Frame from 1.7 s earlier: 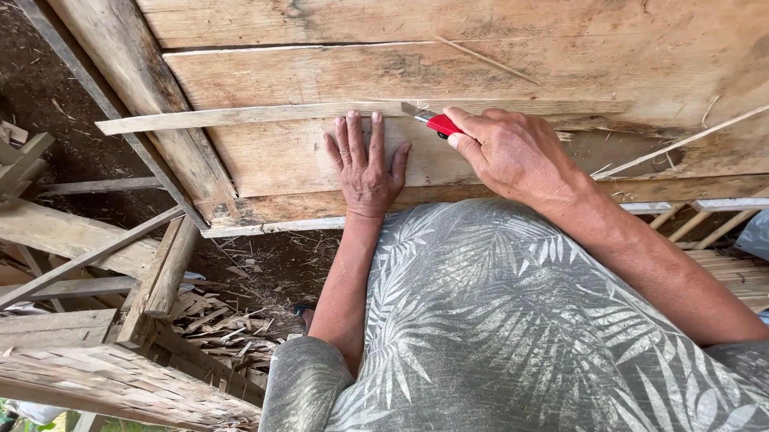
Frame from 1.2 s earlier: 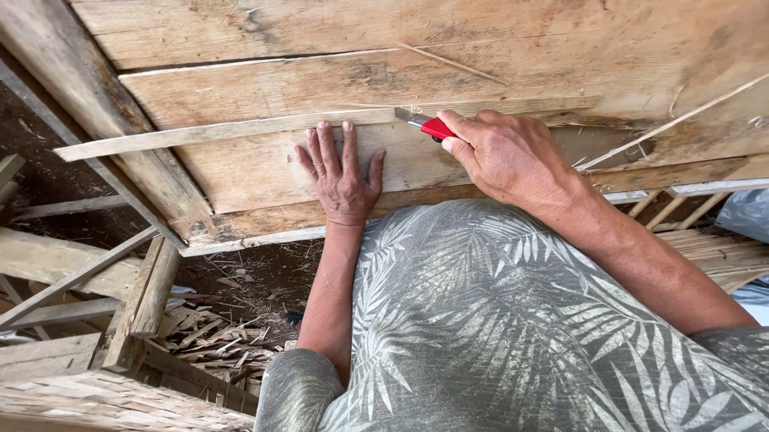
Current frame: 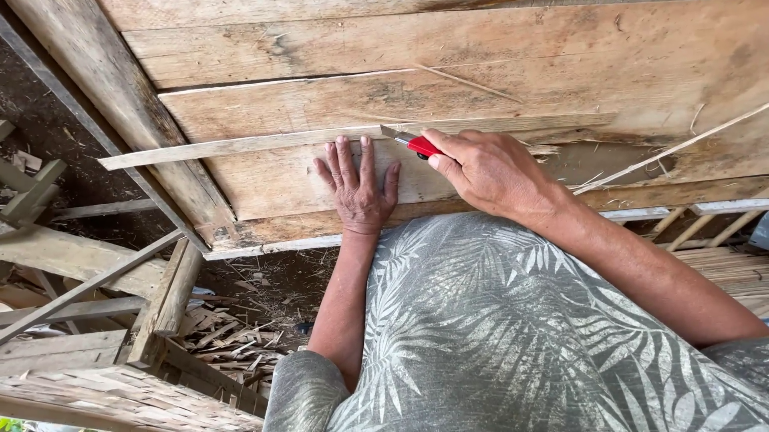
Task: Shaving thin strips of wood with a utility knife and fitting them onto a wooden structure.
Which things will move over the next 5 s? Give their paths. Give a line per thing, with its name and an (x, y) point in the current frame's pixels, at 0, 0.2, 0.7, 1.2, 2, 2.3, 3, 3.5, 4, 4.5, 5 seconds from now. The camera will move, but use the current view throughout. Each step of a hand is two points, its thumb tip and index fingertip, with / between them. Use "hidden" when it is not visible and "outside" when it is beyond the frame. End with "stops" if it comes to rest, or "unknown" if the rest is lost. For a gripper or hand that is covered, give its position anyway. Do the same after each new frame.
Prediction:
red utility knife: (419, 144) (428, 144) (448, 146) (461, 146) (503, 144) (529, 141) (645, 150) (463, 106) (449, 105) (448, 96) (444, 195)
long thin wood strip: (358, 133) (360, 132) (359, 133) (357, 136) (358, 136) (355, 136) (352, 133) (349, 133) (344, 133) (334, 119) (389, 192)
left hand: (398, 162)/(366, 138) (398, 163)/(367, 138) (397, 162)/(366, 137) (399, 163)/(366, 138) (400, 165)/(367, 140) (400, 165)/(368, 138) (397, 160)/(366, 137) (399, 162)/(369, 136) (403, 163)/(372, 139) (398, 165)/(367, 148) (417, 211)/(419, 210)
right hand: (433, 152)/(417, 129) (442, 154)/(427, 130) (462, 154)/(447, 131) (475, 155)/(464, 131) (515, 158)/(504, 131) (543, 154)/(533, 129) (624, 169)/(644, 132) (460, 122)/(477, 110) (450, 121)/(462, 116) (456, 122)/(468, 103) (430, 228)/(438, 212)

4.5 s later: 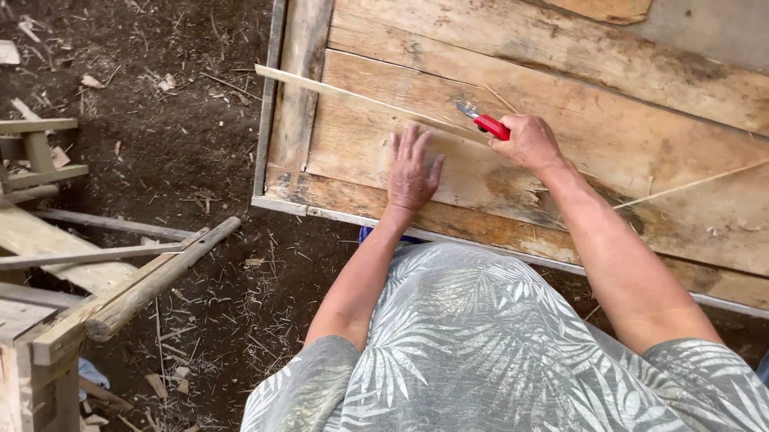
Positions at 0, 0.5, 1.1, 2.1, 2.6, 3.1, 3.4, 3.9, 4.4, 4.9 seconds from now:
red utility knife: (488, 124) (497, 139) (690, 188) (697, 166) (759, 134) (707, 138) (723, 47) outside outside outside
long thin wood strip: (408, 114) (454, 136) (400, 96) (484, 52) (589, 33) (550, 31) (552, 18) (540, 3) outside (557, 3)
left hand: (445, 157)/(431, 130) (469, 159)/(468, 165) (444, 137)/(440, 147) (461, 33)/(457, 36) outside outside outside outside outside outside
right hand: (491, 143)/(500, 133) (478, 172)/(487, 160) (648, 199)/(657, 196) (659, 162)/(668, 159) (743, 115)/(750, 113) (700, 102)/(699, 96) (691, 50)/(706, 44) outside (642, 1)/outside (645, 3)/outside

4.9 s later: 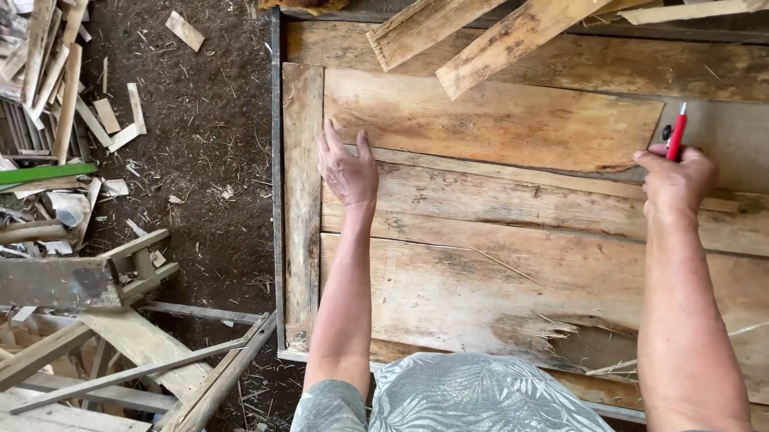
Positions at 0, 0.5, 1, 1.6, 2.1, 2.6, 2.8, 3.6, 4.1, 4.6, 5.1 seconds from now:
red utility knife: (676, 136) (688, 134) (699, 138) (691, 133) (691, 133) (693, 135) (684, 137) (681, 132) (680, 128) (688, 126) (625, 172)
long thin wood strip: (529, 176) (527, 175) (529, 176) (525, 176) (525, 178) (527, 179) (523, 178) (515, 176) (511, 176) (534, 177) (532, 176)
wide orange-brown veneer sheet: (493, 122) (493, 123) (495, 123) (490, 120) (492, 122) (494, 122) (488, 122) (472, 121) (471, 119) (492, 120) (490, 119)
left hand: (363, 130)/(325, 120) (352, 131)/(318, 126) (349, 134)/(321, 128) (343, 135)/(323, 133) (344, 134)/(322, 131) (343, 138)/(323, 128) (343, 140)/(323, 128) (361, 147)/(330, 126) stops
right hand: (636, 150)/(651, 149) (644, 147)/(655, 150) (648, 152)/(661, 147) (645, 147)/(656, 144) (648, 143)/(658, 143) (646, 142)/(656, 144) (645, 143)/(655, 141) (643, 137)/(655, 134) (643, 135)/(652, 128) (647, 135)/(657, 130) (600, 172)/(612, 169)

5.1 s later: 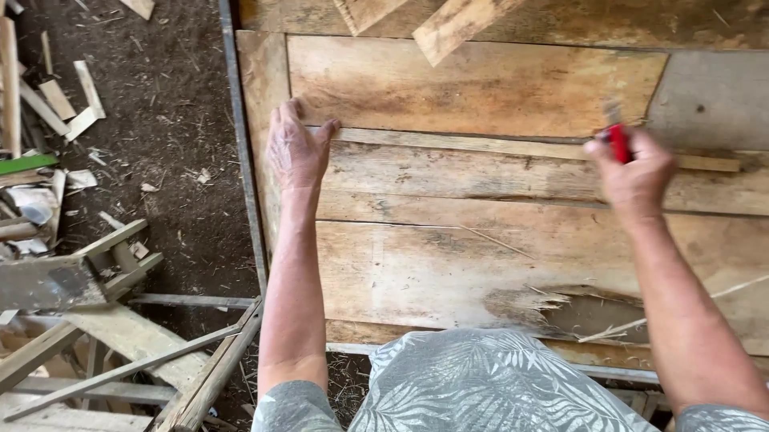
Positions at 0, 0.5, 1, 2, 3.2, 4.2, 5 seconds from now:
red utility knife: (618, 139) (561, 148) (560, 146) (557, 151) (579, 144) (556, 151) (445, 200)
long thin wood strip: (519, 148) (516, 144) (517, 142) (504, 142) (504, 141) (501, 144) (486, 142)
left hand: (338, 122)/(302, 110) (338, 138)/(296, 102) (307, 133)/(299, 98) (302, 136)/(301, 99) (300, 119)/(299, 122) (306, 111)/(306, 127) (296, 138)/(282, 118)
right hand: (590, 140)/(604, 136) (556, 151)/(565, 139) (551, 142)/(564, 137) (551, 146)/(559, 144) (570, 141)/(580, 141) (563, 141)/(565, 151) (447, 199)/(439, 181)

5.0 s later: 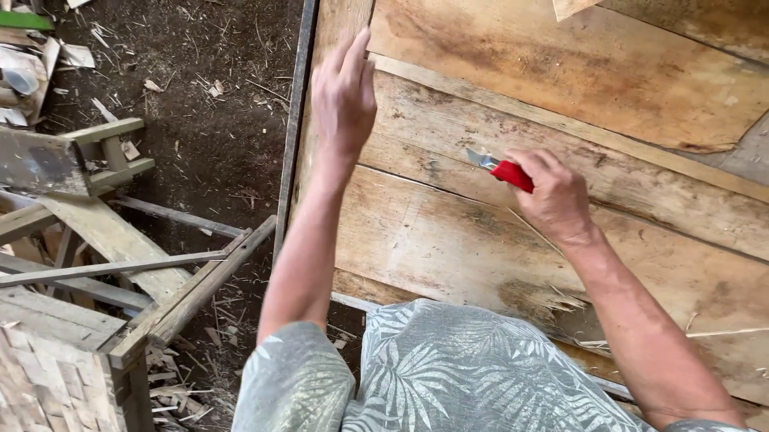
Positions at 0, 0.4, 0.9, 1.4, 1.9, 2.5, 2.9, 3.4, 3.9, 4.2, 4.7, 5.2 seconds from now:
red utility knife: (508, 173) (465, 177) (454, 175) (457, 176) (461, 158) (462, 162) (469, 164) (461, 161) stops
left hand: (369, 60)/(364, 31) (391, 189)/(382, 176) (388, 187)/(381, 178) (384, 188)/(386, 167) (383, 189)/(386, 167) (383, 188)/(386, 166) (384, 191)/(385, 168) (386, 191)/(387, 171) (387, 190)/(388, 169) (386, 189)/(387, 170) (392, 184)/(389, 160) (395, 174)/(403, 140)
right hand: (510, 172)/(510, 150) (467, 192)/(454, 167) (458, 191)/(442, 161) (455, 193)/(445, 160) (462, 179)/(454, 148) (459, 180)/(452, 144) (462, 182)/(465, 162) (459, 183)/(458, 156) (467, 178)/(456, 147) (465, 183)/(452, 149) (463, 180)/(455, 145) (464, 183)/(457, 146)

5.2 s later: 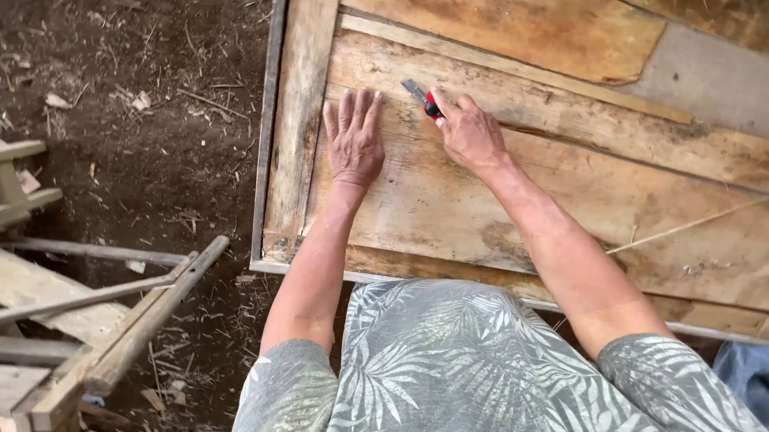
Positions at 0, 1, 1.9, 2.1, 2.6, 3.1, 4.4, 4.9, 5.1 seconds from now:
red utility knife: (430, 104) (434, 121) (434, 121) (434, 121) (434, 121) (434, 121) (434, 121) (428, 119) (427, 119)
right hand: (443, 123)/(432, 90) (454, 103)/(456, 104) (441, 49)/(442, 37) (441, 48)/(444, 38) (444, 45)/(440, 37) (447, 47)/(442, 43) (491, 60)/(492, 55) (428, 129)/(439, 90) (439, 126)/(441, 101)

